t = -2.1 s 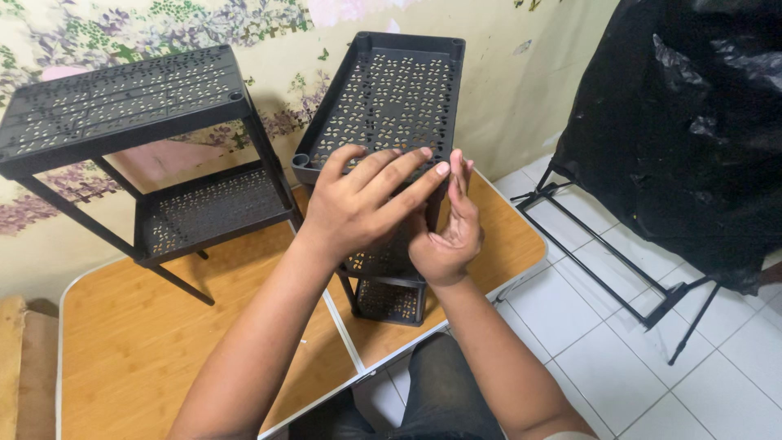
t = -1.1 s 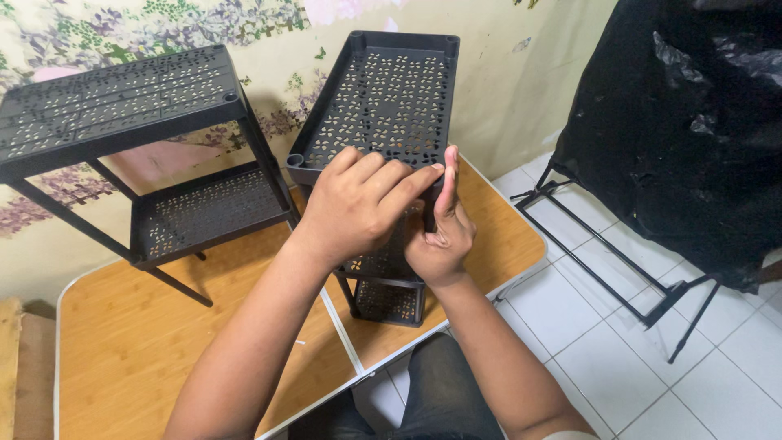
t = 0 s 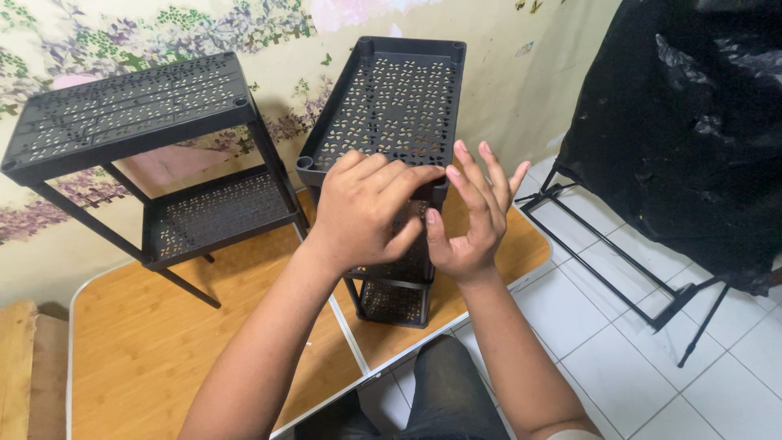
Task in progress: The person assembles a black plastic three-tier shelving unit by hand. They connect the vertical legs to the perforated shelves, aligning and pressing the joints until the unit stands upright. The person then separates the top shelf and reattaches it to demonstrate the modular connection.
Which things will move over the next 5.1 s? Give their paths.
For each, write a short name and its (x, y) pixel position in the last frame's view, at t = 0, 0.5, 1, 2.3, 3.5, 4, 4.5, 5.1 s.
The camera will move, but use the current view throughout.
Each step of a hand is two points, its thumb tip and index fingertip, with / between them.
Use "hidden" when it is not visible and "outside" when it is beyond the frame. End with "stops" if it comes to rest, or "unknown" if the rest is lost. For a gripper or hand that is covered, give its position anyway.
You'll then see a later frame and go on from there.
black three-tier plastic shelving unit: (390, 141) (391, 143) (391, 142) (390, 141) (390, 139) (389, 142) (404, 162) (407, 169)
left hand: (413, 213)/(435, 171) (422, 208)/(430, 180) (417, 208)/(434, 179) (419, 199)/(428, 182) (416, 199)/(429, 178) (443, 210)/(424, 180) (419, 198)/(389, 193) (395, 200)/(357, 187)
right hand: (429, 205)/(450, 166) (433, 204)/(459, 170) (434, 200)/(447, 157) (424, 190)/(439, 162) (422, 194)/(446, 159) (401, 201)/(441, 144) (414, 232)/(436, 150) (496, 102)/(494, 90)

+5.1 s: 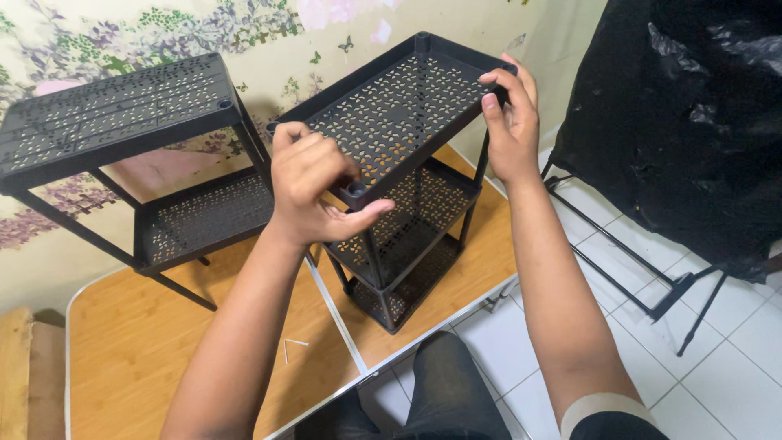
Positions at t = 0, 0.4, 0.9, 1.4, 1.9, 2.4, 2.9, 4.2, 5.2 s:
black three-tier plastic shelving unit: (397, 165) (399, 166) (399, 172) (391, 183) (390, 187) (389, 183) stops
left hand: (384, 197)/(346, 184) (341, 185)/(330, 166) (308, 176)/(300, 132) (299, 166)/(284, 127) (288, 161)/(275, 126) (286, 161)/(273, 129) (287, 155)/(274, 131) (288, 134)/(264, 91) (298, 132)/(248, 90)
right hand: (486, 95)/(483, 82) (477, 108)/(486, 94) (470, 133)/(483, 115) (480, 166)/(505, 128) (479, 170)/(518, 143) (488, 167)/(497, 139) (490, 176)/(542, 111) (471, 198)/(528, 136) (462, 201)/(486, 145)

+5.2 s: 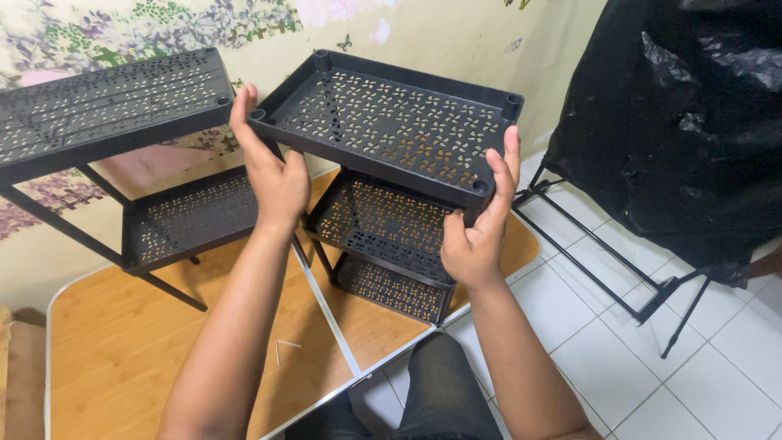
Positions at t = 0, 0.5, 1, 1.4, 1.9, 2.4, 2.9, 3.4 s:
left hand: (295, 130)/(245, 86) (446, 201)/(462, 162) (467, 205)/(488, 171) (456, 200)/(478, 170) (455, 197)/(473, 166) (453, 197)/(478, 165) (459, 197)/(478, 166) (452, 196)/(480, 165)
right hand: (460, 205)/(488, 151) (454, 209)/(513, 137) (459, 200)/(516, 143) (456, 200)/(502, 150) (469, 201)/(486, 164) (463, 200)/(496, 174) (471, 207)/(494, 169) (471, 201)/(491, 166)

